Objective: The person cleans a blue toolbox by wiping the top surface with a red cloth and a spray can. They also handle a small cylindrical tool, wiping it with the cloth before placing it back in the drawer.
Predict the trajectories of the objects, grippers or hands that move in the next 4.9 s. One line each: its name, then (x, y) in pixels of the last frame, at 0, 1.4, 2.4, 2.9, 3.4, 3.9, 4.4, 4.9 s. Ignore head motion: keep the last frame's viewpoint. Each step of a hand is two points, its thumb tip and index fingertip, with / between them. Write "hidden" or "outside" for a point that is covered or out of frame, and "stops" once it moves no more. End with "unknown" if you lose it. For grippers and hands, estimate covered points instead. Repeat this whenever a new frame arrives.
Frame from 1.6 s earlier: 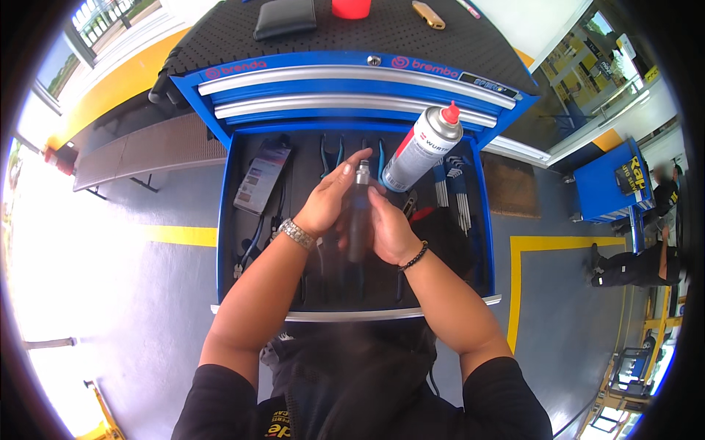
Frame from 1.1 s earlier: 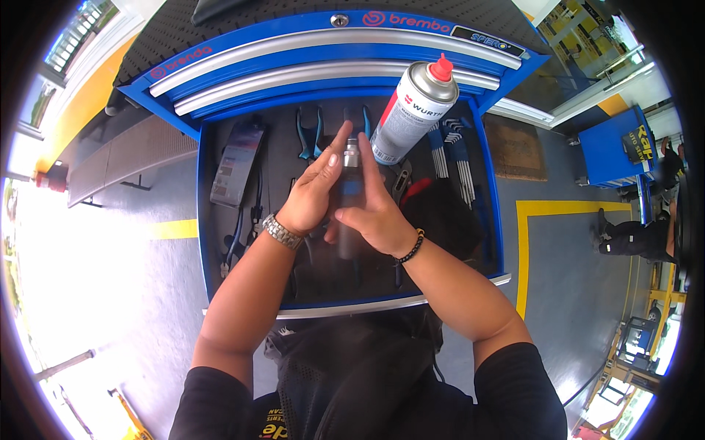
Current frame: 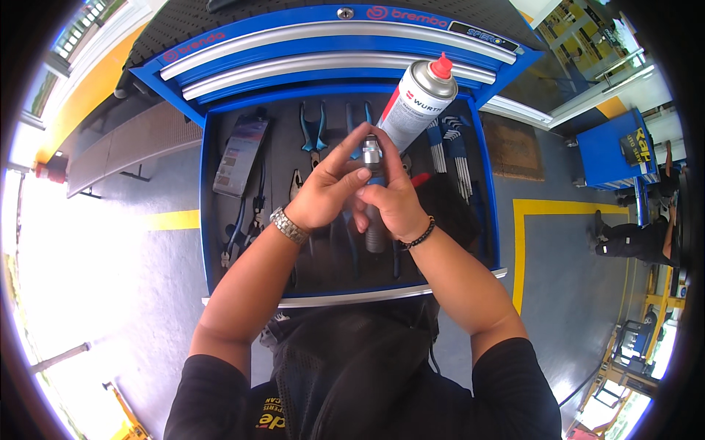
black cylindrical tool with blue ring and metal tip: (374, 194) (405, 212) (409, 232) (407, 218) (405, 222) (405, 208) (419, 188) (404, 205)
left hand: (365, 172)/(364, 128) (406, 222)/(403, 204) (401, 245)/(404, 229) (406, 232)/(403, 220) (405, 241)/(407, 227) (406, 223)/(404, 206) (423, 248)/(404, 255) (394, 262)/(383, 251)
right hand: (363, 190)/(367, 129) (498, 199)/(420, 217) (477, 232)/(404, 248) (487, 194)/(424, 200) (492, 204)/(401, 198) (483, 174)/(415, 172) (416, 170)/(449, 110) (389, 183)/(391, 137)

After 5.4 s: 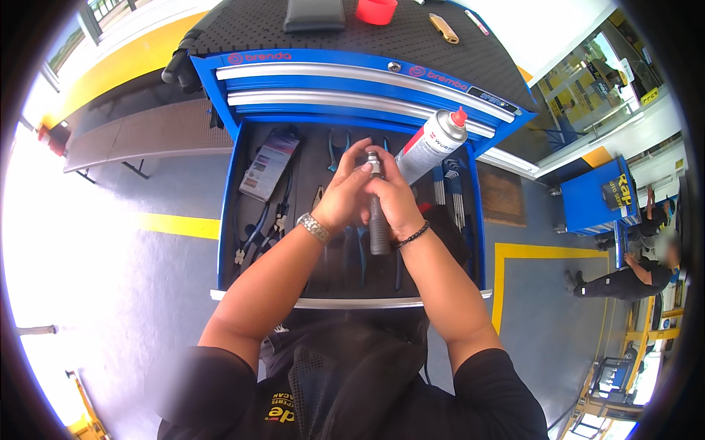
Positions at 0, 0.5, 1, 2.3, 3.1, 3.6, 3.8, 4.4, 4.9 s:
left hand: (365, 163)/(366, 144) (389, 205)/(358, 142) (382, 213)/(365, 145) (385, 212)/(368, 144) (385, 214)/(376, 154) (384, 216)/(378, 158) (384, 216)/(378, 157) (389, 211)/(377, 155) (380, 182)/(354, 142)
right hand: (365, 183)/(367, 151) (363, 184)/(362, 153) (369, 191)/(370, 156) (371, 193)/(370, 153) (372, 193)/(373, 150) (374, 193)/(375, 153) (374, 194)/(375, 154) (384, 178)/(376, 148) (385, 164)/(382, 152)

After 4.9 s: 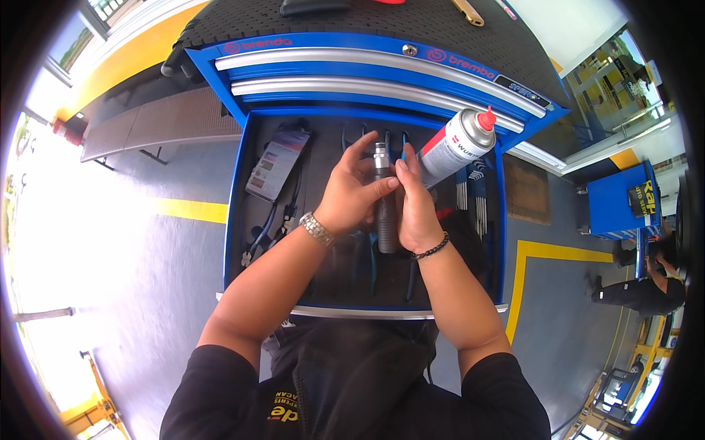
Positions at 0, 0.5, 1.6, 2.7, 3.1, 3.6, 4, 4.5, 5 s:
black cylindrical tool with blue ring and metal tip: (386, 198) (342, 192) (344, 192) (355, 192) (381, 169) (315, 167) (337, 181) (343, 192) (336, 190)
left hand: (396, 181)/(369, 134) (316, 133)/(347, 127) (320, 138)/(330, 151) (339, 139)/(351, 149) (365, 171)/(368, 129) (325, 143)/(321, 152) (340, 153)/(339, 165) (355, 180)/(348, 185) (344, 170)/(338, 182)
right hand: (402, 162)/(401, 146) (341, 221)/(363, 168) (346, 215)/(378, 164) (349, 215)/(372, 178) (376, 201)/(403, 158) (363, 205)/(371, 168) (350, 211)/(362, 192) (346, 218)/(350, 216) (343, 224)/(350, 226)

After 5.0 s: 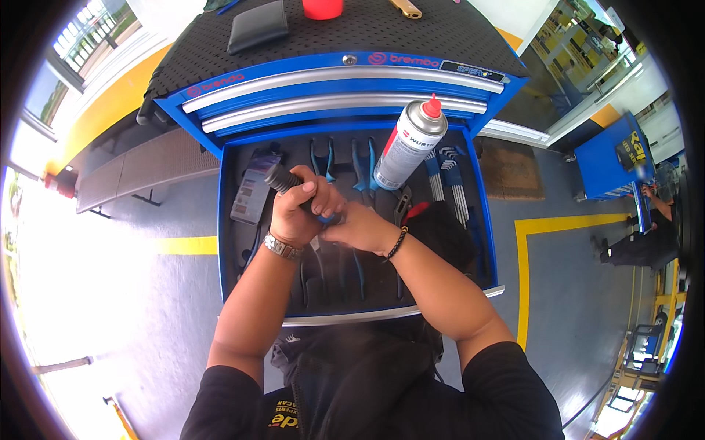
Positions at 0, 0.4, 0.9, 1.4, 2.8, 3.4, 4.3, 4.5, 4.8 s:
black cylindrical tool with blue ring and metal tip: (310, 202) (315, 199) (304, 191) (296, 196) (295, 189) (313, 192) (330, 181) (342, 176) (341, 168)
left hand: (309, 183)/(307, 194) (321, 176)/(320, 185) (284, 166)/(290, 171) (279, 166)/(287, 182) (260, 156)/(289, 172) (290, 154)/(311, 139) (333, 165)/(326, 154) (348, 170)/(344, 154) (330, 159)/(343, 158)
right hand: (325, 234)/(333, 235) (335, 216)/(341, 215) (333, 210)/(343, 202) (322, 210)/(329, 202) (313, 222)/(318, 196) (325, 268)/(325, 163) (376, 194)/(334, 169) (363, 162)/(338, 172) (342, 163)/(339, 164)

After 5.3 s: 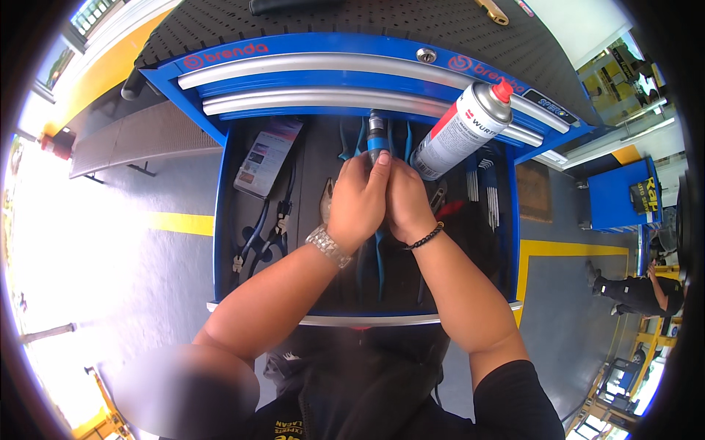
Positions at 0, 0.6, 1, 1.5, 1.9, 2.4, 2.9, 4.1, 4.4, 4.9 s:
black cylindrical tool with blue ring and metal tip: (378, 162) (376, 156) (377, 153) (375, 152) (376, 152) (376, 153) (379, 153) (374, 151) (376, 150) (364, 168)
left hand: (380, 157)/(374, 156) (366, 151)/(376, 147) (368, 145)/(377, 144) (368, 145)/(373, 138) (369, 142)/(365, 125) (372, 141)/(370, 124) (373, 142)/(371, 124) (372, 137)/(368, 122) (371, 137)/(371, 123) (358, 120)/(368, 129)
right hand: (387, 156)/(367, 163) (382, 153)/(365, 155) (383, 147)/(364, 151) (381, 148)/(363, 150) (379, 146)/(369, 136) (382, 145)/(374, 123) (384, 146)/(376, 124) (380, 141)/(371, 122) (380, 141)/(372, 121) (370, 163)/(380, 137)

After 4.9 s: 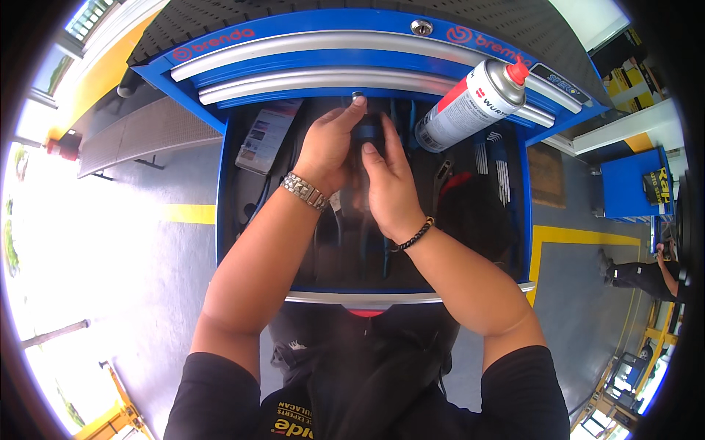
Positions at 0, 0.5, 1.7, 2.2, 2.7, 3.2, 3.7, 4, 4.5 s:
black cylindrical tool with blue ring and metal tip: (365, 148) (365, 144) (345, 171) (353, 171) (385, 149) (380, 137) (380, 129) stops
left hand: (356, 100)/(368, 109) (349, 88)/(372, 98) (287, 62)/(308, 100) (303, 66)/(335, 76) (381, 130)/(379, 123) (373, 122)/(372, 105) (376, 113)/(375, 98) stops
right hand: (370, 143)/(381, 117) (369, 143)/(375, 111) (342, 190)/(349, 134) (356, 170)/(336, 151) (395, 137)/(381, 116) (390, 124)/(379, 102) (389, 114)/(382, 96) stops

